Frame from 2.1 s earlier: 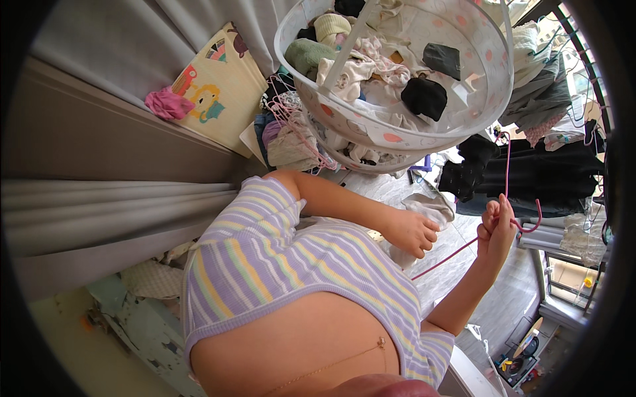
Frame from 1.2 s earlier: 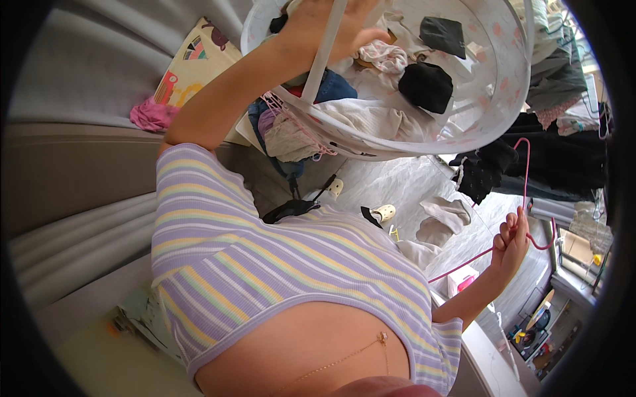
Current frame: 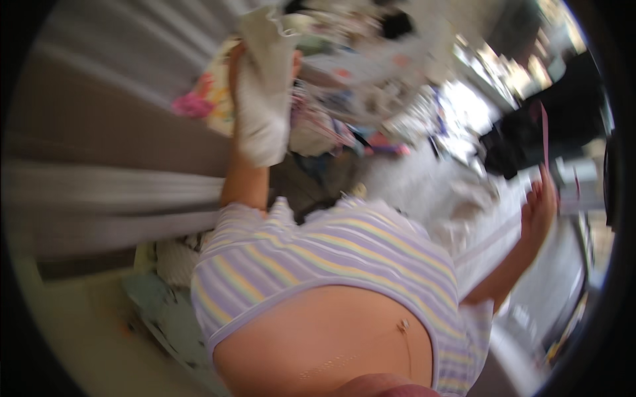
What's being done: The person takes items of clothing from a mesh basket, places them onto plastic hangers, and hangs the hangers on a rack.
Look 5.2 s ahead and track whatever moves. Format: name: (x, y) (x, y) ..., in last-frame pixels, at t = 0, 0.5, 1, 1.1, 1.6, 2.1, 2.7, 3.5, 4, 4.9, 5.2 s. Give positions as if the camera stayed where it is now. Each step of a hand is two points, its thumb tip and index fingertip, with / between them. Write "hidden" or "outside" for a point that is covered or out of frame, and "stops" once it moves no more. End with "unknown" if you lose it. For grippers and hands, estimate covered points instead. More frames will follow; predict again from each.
pink plastic hanger with socks: (521, 186) (542, 233) (536, 228) (536, 225) (531, 214) (532, 196) (533, 199) (531, 204) (535, 205) (541, 189) (542, 191)
plain white sock: (264, 87) (451, 176) (475, 174) (475, 180) (494, 185) (508, 208) (498, 200) (501, 205) (510, 196) (500, 192) (499, 198)
left hand: (241, 46)/(261, 35) (438, 144)/(456, 147) (479, 145)/(489, 150) (481, 150)/(490, 155) (496, 164)/(504, 160) (499, 213)/(506, 200) (476, 226)/(496, 203) (496, 211)/(505, 202) (490, 239)/(494, 224) (471, 204)/(492, 207) (469, 208)/(493, 213)
right hand: (545, 173)/(539, 165) (568, 200)/(565, 209) (558, 187)/(551, 202) (558, 189)/(552, 203) (558, 172)/(553, 176) (560, 153)/(553, 157) (558, 157)/(555, 159) (552, 157)/(541, 159) (554, 158)/(545, 173) (562, 153)/(553, 169) (563, 157)/(553, 165)

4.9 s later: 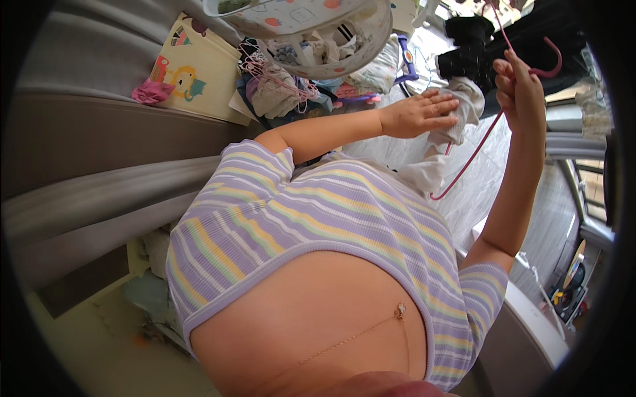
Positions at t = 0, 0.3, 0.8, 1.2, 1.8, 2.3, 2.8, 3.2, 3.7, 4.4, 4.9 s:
pink plastic hanger with socks: (497, 89) (500, 94) (489, 97) (494, 106) (492, 115) (485, 124) (497, 138) (502, 151) (499, 133) (498, 125) (503, 125)
plain white sock: (459, 107) (460, 114) (457, 113) (448, 122) (454, 128) (451, 137) (463, 148) (465, 160) (459, 154) (463, 150) (462, 140)
white sock with black stripes: hidden hidden hidden (345, 39) (401, 55) (474, 73) (463, 69) (451, 86) (448, 95) (453, 105) (454, 67)
left hand: (432, 123)/(454, 122) (431, 128)/(456, 128) (433, 148)/(454, 140) (349, 51)/(338, 41) (397, 50)/(408, 41) (468, 39)/(478, 44) (428, 29)/(429, 27) (411, 58)/(412, 52) (421, 74)/(415, 78) (434, 88)/(431, 76) (464, 65)/(463, 74)
right hand: (509, 52)/(504, 67) (514, 58)/(504, 66) (498, 63)/(492, 71) (510, 78)/(504, 86) (503, 87)/(500, 92) (481, 101)/(486, 96) (498, 117)/(504, 109) (507, 130)/(513, 124) (507, 122)/(510, 116) (496, 105)/(500, 100) (508, 95)/(504, 95)

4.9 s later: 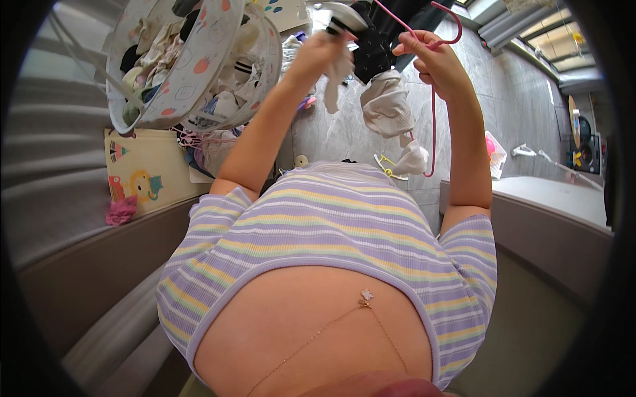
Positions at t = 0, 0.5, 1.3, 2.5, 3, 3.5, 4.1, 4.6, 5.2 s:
pink plastic hanger with socks: (417, 67) (426, 79) (403, 73) (416, 81) (416, 73) (408, 67) (409, 61) (408, 60) (389, 46)
plain white sock: (386, 109) (400, 98) (399, 101) (379, 119) (381, 121) (382, 113) (375, 122) (387, 117) (366, 104)
white sock with black stripes: (340, 45) (376, 124) (354, 127) (370, 74) (366, 57) (376, 65) (377, 82) (351, 128) (415, 143)
left hand: (347, 38)/(353, 45) (395, 127)/(392, 127) (369, 140)/(367, 133) (369, 71)/(373, 61) (361, 54)/(371, 36) (362, 66)/(390, 56) (370, 73)/(384, 70) (381, 98)/(382, 92) (431, 143)/(425, 119)
right hand: (404, 37)/(403, 38) (420, 29)/(412, 43) (399, 25)/(396, 33) (402, 31)/(395, 39) (400, 28)/(390, 30) (401, 20)/(393, 25) (403, 23)/(395, 25) (399, 17)/(392, 21) (378, 10)/(370, 8)

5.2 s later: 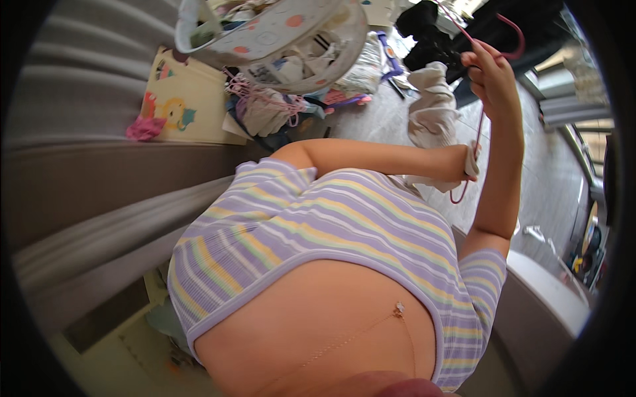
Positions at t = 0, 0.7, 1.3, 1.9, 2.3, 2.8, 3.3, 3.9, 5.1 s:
pink plastic hanger with socks: (473, 79) (491, 104) (516, 114) (493, 108) (480, 114) (474, 120) stops
plain white sock: (433, 121) (438, 127) (475, 134) (455, 139) (440, 135) stops
white sock with black stripes: (457, 177) (454, 180) (450, 191) (452, 185) (434, 175) (431, 164) stops
left hand: (471, 182)/(474, 159) (451, 185)/(459, 171) (473, 199)/(459, 186) (406, 136)/(413, 129) (255, 63)/(250, 62) (264, 63)/(261, 54) (297, 73)/(309, 55) (261, 54)/(265, 36) (259, 37)/(260, 36)
right hand: (476, 44)/(469, 40) (501, 67)/(494, 64) (530, 85)/(526, 89) (506, 77)/(498, 71) (495, 89)/(489, 85) (487, 105)/(482, 102) (486, 110)/(481, 105) (486, 109)/(481, 105) (487, 103)/(483, 100)

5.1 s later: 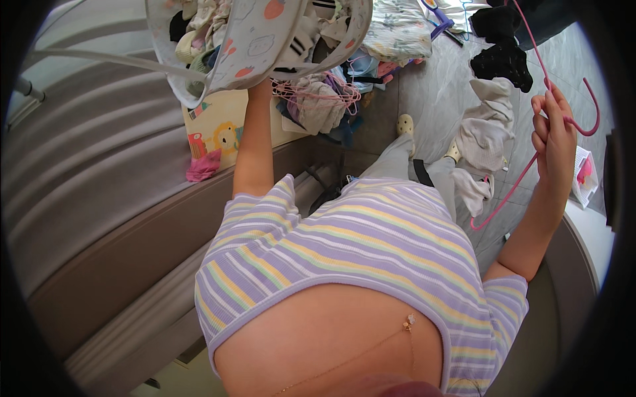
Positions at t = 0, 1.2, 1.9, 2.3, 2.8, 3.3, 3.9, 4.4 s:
pink plastic hanger with socks: (533, 115) (563, 168) (558, 195) (574, 139) (563, 124) stops
plain white sock: (484, 139) (526, 152) (504, 204) (509, 174) (502, 152) (495, 153) (510, 160) (508, 158)
white sock with black stripes: (475, 191) (497, 234) hidden hidden hidden hidden hidden hidden
white sock with black stripes: (293, 52) (510, 197) (488, 246) (489, 230) (490, 206) (481, 208) (497, 212) (497, 213)
white patterned sock with black cuff: hidden hidden hidden hidden hidden (337, 44) (307, 75) (360, 100)
left hand: (261, 54)/(263, 51) (509, 182)/(511, 167) (496, 240)/(508, 236) (497, 233)/(501, 231) (353, 68)/(356, 54) (335, 55)/(332, 42) (322, 86)/(293, 67) (365, 105)/(363, 91)
right hand: (549, 92)/(543, 80) (585, 126)/(582, 115) (587, 163)/(583, 149) (593, 119)/(583, 92) (582, 94)/(572, 77) (583, 103)/(574, 83) (574, 98)/(563, 80) (575, 96)/(565, 76)

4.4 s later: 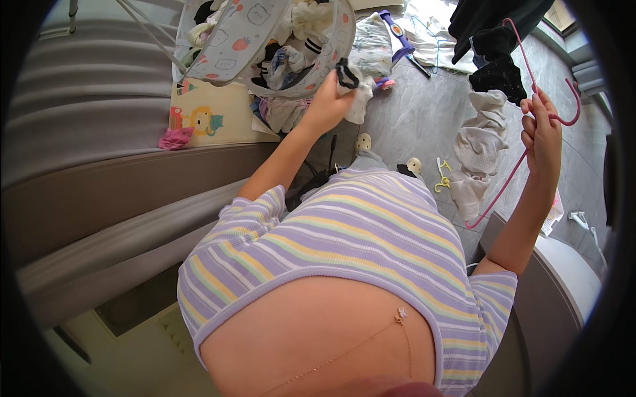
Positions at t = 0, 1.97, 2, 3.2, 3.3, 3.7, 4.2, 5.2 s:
pink plastic hanger with socks: (523, 121) (526, 130) (527, 130) (499, 115) (495, 112) (488, 115) (479, 120) (475, 123)
plain white sock: (478, 147) (466, 165) (464, 165) (441, 167) (439, 163) (433, 168) (425, 175) (442, 148)
white sock with black stripes: (468, 195) (458, 219) (457, 219) (446, 207) (443, 205) (444, 212) (444, 222) (438, 171)
white patterned sock with black cuff: (354, 87) (486, 112) (486, 118) (462, 51) (465, 44) (441, 53) (423, 74) (461, 80)
cream sock: (310, 20) (310, 20) (310, 20) hidden hidden hidden hidden outside
left hand: (358, 92)/(358, 81) (496, 105)/(498, 99) (496, 108)/(498, 102) (475, 30)/(481, 30) (476, 22)/(479, 23) (467, 26)/(459, 17) (454, 62)/(442, 52) (338, 15)/(335, 8)
right hand: (536, 96)/(530, 86) (539, 94)/(529, 79) (539, 94)/(528, 78) (511, 92)/(501, 77) (507, 89)/(497, 72) unknown

